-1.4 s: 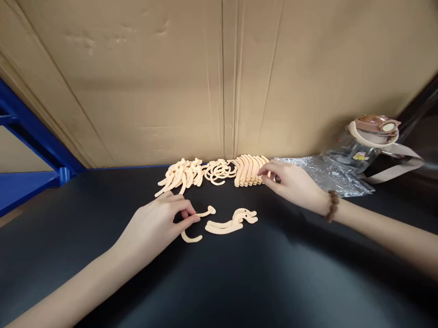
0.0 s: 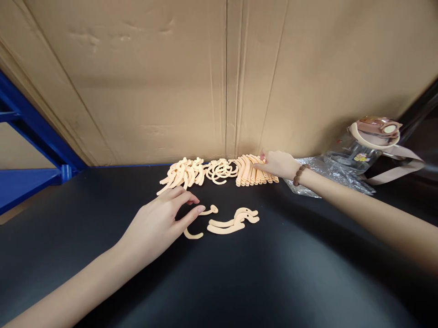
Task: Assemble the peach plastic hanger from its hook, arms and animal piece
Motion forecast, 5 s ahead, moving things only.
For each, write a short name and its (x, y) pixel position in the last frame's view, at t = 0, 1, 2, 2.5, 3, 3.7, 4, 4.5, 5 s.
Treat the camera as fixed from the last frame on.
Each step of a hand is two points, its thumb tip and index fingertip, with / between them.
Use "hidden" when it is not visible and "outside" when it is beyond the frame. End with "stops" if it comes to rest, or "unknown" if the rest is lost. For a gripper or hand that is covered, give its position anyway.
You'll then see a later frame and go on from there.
peach plastic hanger hook: (188, 223) (188, 219) (189, 220) (190, 221) (218, 255) (236, 245) (240, 254) (232, 239) (266, 197)
peach curved hanger arm: hidden (240, 189) (243, 198) (249, 199) stops
peach curved hanger arm: hidden (238, 183) (241, 194) (245, 197) stops
left hand: (202, 205)/(196, 208) (208, 216)/(207, 214) (197, 216)/(202, 215) (197, 216)/(191, 221) (223, 243)/(224, 250) (227, 247)/(244, 226) (227, 246)/(235, 246) (219, 231)/(227, 230) (225, 202)/(223, 175)
right hand: (254, 165)/(262, 161) (254, 191)/(254, 190) (265, 201)/(265, 205) (262, 224)/(271, 227) (257, 246)/(240, 235) (265, 225)/(263, 231) (262, 223)/(267, 234) (256, 235)/(248, 230) (264, 215)/(263, 223)

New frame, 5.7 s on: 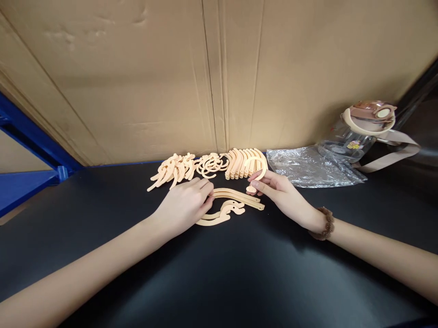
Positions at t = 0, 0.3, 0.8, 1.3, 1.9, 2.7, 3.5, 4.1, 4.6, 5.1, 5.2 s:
peach plastic hanger hook: (264, 166) (263, 168) (266, 169) (258, 177) (242, 200) (241, 199) (241, 204) stops
peach curved hanger arm: (235, 197) (236, 194) (219, 195) (173, 215) (155, 224) (194, 223) (200, 227) (195, 236) (195, 242) stops
left hand: (212, 193)/(209, 198) (214, 186)/(212, 193) (204, 166)/(203, 163) (186, 182)/(190, 180) (190, 208)/(183, 231) (213, 241)/(226, 242) (222, 242)/(226, 239) (221, 245)/(223, 245) (221, 249)/(220, 253) (222, 248)/(228, 232) (221, 248)/(229, 236)
right hand: (251, 181)/(249, 183) (250, 182)/(251, 188) (252, 183)/(255, 184) (245, 193)/(250, 197) (239, 209)/(240, 213) (233, 216)/(226, 207) (233, 222)/(240, 215) (233, 219)/(238, 207) (234, 219)/(232, 193) (232, 220)/(230, 197) (232, 221)/(230, 197)

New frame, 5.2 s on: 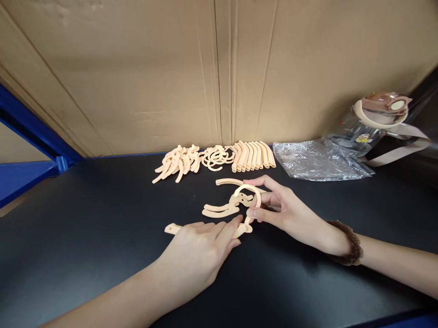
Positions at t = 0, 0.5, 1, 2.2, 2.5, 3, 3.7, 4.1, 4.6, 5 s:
peach plastic hanger hook: (258, 194) (220, 174) (207, 169) (224, 179) (222, 176) (220, 174) (222, 181) (235, 187) (238, 190) (245, 187)
peach curved hanger arm: (207, 232) (205, 222) (188, 230) (191, 240) (189, 238) (193, 233) (200, 231) (175, 231) (226, 246) (238, 229)
peach curved hanger arm: (236, 181) (242, 185) (250, 183) (249, 209) (248, 210) (247, 212) (249, 211) (250, 200) (244, 186) (248, 184)
left hand: (235, 239)/(241, 227) (227, 214)/(226, 198) (209, 190)/(218, 187) (225, 206)/(234, 206) (222, 207)/(230, 203) (223, 207)/(232, 199) (227, 210)/(225, 230) (226, 225)/(206, 240) (238, 249)/(223, 246) (227, 229)/(227, 224)
right hand: (246, 212)/(242, 188) (255, 193)/(245, 181) (264, 179)/(257, 183) (254, 209)/(247, 205) (255, 211)/(248, 208) (256, 213)/(250, 209) (257, 212)/(251, 212) (258, 216)/(255, 198) (252, 235)/(252, 216) (256, 201)/(266, 203)

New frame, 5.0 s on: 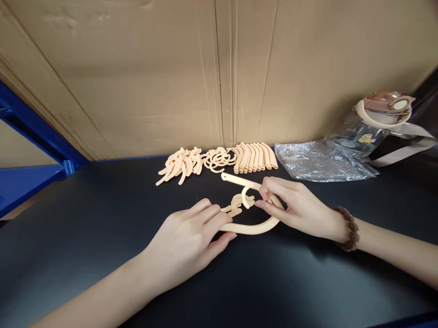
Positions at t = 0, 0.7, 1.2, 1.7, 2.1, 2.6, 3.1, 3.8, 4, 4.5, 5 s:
peach plastic hanger hook: (248, 188) (244, 200) (253, 174) (247, 187) (246, 190) (245, 190) (241, 188) stops
peach curved hanger arm: (242, 230) (244, 222) (253, 190) (248, 200) (247, 201) (246, 202) (241, 206) (244, 211) stops
peach curved hanger arm: (250, 185) (240, 194) (253, 173) (246, 186) (244, 189) (245, 189) (241, 186) (241, 184) stops
peach animal-shaped hanger piece: (233, 212) (234, 212) (235, 212) (246, 245) (245, 249) (206, 243) (198, 214) (201, 205) (210, 201) (209, 211) (213, 215)
peach animal-shaped hanger piece: (229, 208) (229, 208) (234, 203) (245, 231) (243, 234) (242, 244) stops
left hand: (231, 230)/(230, 225) (229, 221)/(214, 213) (237, 242)/(243, 216) (241, 256)/(261, 249) (236, 256)/(269, 248) (196, 211)/(215, 204) (224, 206)/(206, 206) (216, 203)/(197, 212) (212, 203)/(201, 218) (220, 210)/(205, 224) (225, 217)/(208, 226)
right hand: (259, 202)/(269, 204) (255, 230)/(251, 202) (256, 199)/(250, 171) (255, 206)/(244, 180) (254, 210)/(242, 189) (255, 208)/(255, 205) (256, 207)/(257, 209) (256, 212)/(261, 213) stops

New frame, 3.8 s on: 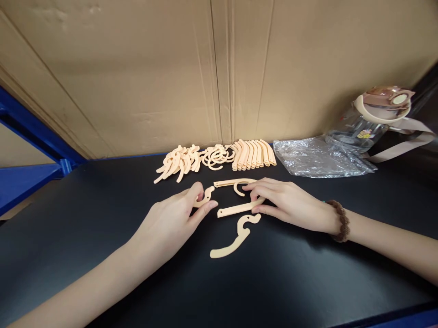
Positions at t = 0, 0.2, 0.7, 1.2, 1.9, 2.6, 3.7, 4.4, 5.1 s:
peach animal-shaped hanger piece: (198, 202) (207, 199) (207, 208) (210, 212) hidden hidden hidden (218, 221) (222, 199)
left hand: (213, 201)/(194, 210) (209, 200)/(199, 216) (218, 207)/(202, 221) (222, 214)/(205, 223) (220, 214)/(203, 219) (220, 218)/(207, 221) (222, 224)/(208, 227) (223, 226)/(210, 232) (210, 218)/(226, 221)

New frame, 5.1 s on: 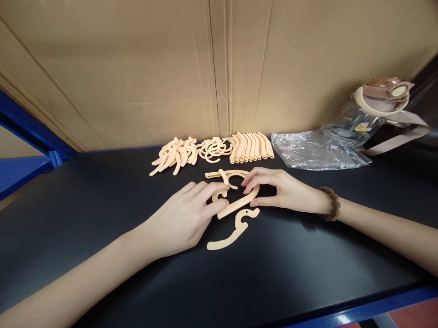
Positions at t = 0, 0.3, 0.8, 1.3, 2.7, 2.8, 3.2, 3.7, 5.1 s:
peach plastic hanger hook: (229, 178) (222, 179) (219, 173) (219, 176) (218, 203) (214, 202) stops
peach curved hanger arm: (240, 202) (232, 211) (224, 215) (224, 206) (208, 191) (208, 190) (203, 187) stops
peach curved hanger arm: (231, 172) (227, 174) (224, 171) (226, 173) (214, 218) (213, 213) stops
peach animal-shaped hanger piece: (218, 190) (218, 196) (228, 205) hidden hidden hidden hidden hidden hidden
peach animal-shaped hanger piece: (236, 233) (236, 233) (236, 233) (236, 233) (236, 233) (236, 233) (236, 233) (261, 236) (250, 222)
left hand: (206, 209)/(222, 212) (224, 224)/(215, 218) (216, 220)/(225, 219) (206, 210)/(217, 210) (203, 204)/(223, 198) (201, 202)/(221, 199) (196, 192)/(212, 189) (197, 194)/(207, 198) (198, 194)/(201, 204)
right hand: (250, 207)/(248, 199) (252, 202)/(245, 203) (255, 190)/(237, 191) (255, 190)/(240, 193) (249, 208)/(231, 205) (248, 207)/(231, 204) (245, 224)/(234, 212) (255, 211)/(246, 221) (249, 204)/(242, 209)

